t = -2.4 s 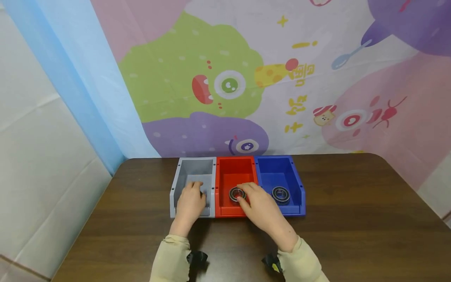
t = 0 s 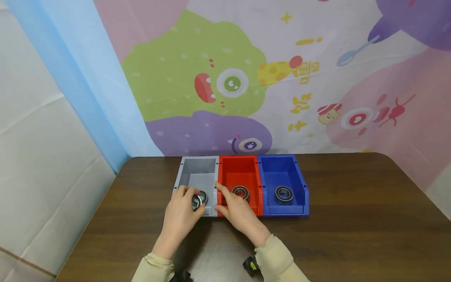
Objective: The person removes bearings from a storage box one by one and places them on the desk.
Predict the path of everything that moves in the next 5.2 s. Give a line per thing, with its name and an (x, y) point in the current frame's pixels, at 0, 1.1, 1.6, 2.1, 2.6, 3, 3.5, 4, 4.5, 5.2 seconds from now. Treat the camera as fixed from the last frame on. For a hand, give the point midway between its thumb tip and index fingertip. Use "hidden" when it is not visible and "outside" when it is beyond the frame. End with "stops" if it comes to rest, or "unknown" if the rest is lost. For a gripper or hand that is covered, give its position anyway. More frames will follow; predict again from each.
black and silver ball bearing: (195, 202) (184, 237) (183, 241) (182, 242) (179, 243) stops
left hand: (199, 197) (190, 233) (186, 237) (187, 238) (190, 229) (200, 201) (208, 190) stops

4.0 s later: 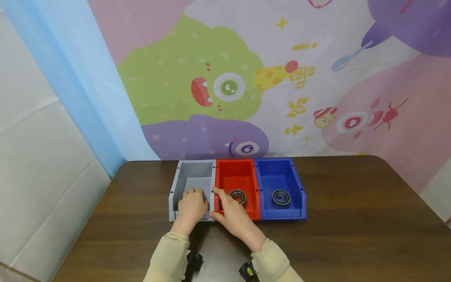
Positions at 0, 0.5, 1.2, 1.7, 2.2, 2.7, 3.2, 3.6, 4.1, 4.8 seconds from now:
black and silver ball bearing: (199, 201) (201, 197) (201, 196) (197, 198) (197, 221) (201, 240) (202, 245) (200, 246) (198, 246) (196, 246)
left hand: (204, 195) (205, 195) (204, 197) (202, 193) (201, 215) (205, 236) (204, 242) (202, 243) (203, 242) (206, 233)

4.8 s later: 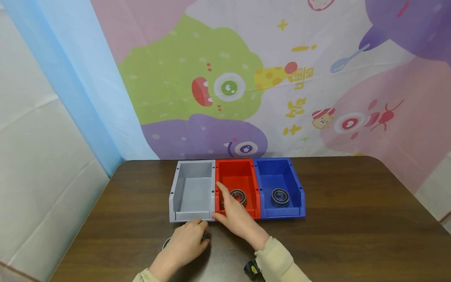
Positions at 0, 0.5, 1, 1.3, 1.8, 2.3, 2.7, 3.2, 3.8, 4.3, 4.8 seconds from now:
black and silver ball bearing: (237, 197) (237, 197) (237, 197) (236, 196) (236, 195) (236, 198) (234, 208) (233, 220) (228, 240) (226, 242) (226, 243)
left hand: (205, 232) (213, 194) (218, 190) (219, 190) (218, 191) (218, 191) (219, 191) (218, 191) (214, 189) (214, 191) (214, 192)
right hand: (213, 195) (225, 186) (227, 187) (227, 190) (228, 192) (226, 192) (225, 204) (224, 217) (221, 237) (220, 241) (218, 242)

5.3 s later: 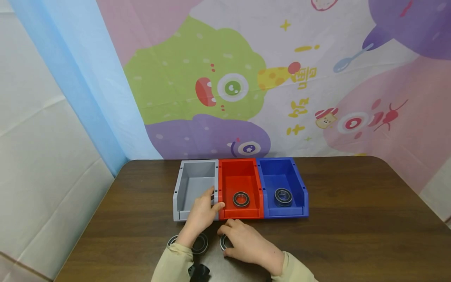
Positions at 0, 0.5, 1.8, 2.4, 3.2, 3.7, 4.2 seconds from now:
right hand: (219, 238) (230, 203) (234, 197) (234, 197) (233, 193) (230, 190) (234, 196)

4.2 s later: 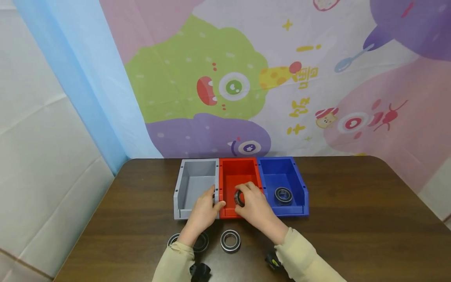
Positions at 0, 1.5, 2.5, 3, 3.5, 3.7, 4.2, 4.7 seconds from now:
black and silver ball bearing: (242, 198) (250, 238) stops
left hand: (218, 190) (218, 190) (218, 190) (218, 190) (218, 188) (225, 184) (254, 190) (256, 194)
right hand: (234, 195) (242, 236) (241, 235) (242, 236) (246, 229) (260, 213) (271, 190) (270, 190)

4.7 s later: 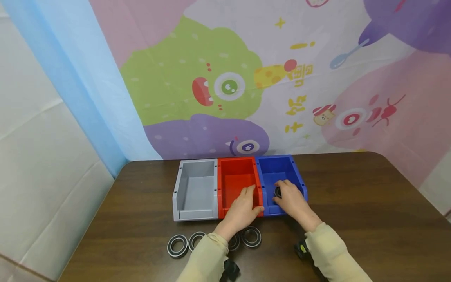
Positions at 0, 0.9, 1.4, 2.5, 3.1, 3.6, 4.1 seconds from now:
black and silver ball bearing: (282, 193) (281, 192) (280, 191) (282, 196) (280, 216) (278, 230) (278, 234)
right hand: (269, 189) (270, 193) (268, 188) (269, 193) (267, 213) (266, 229) (266, 233)

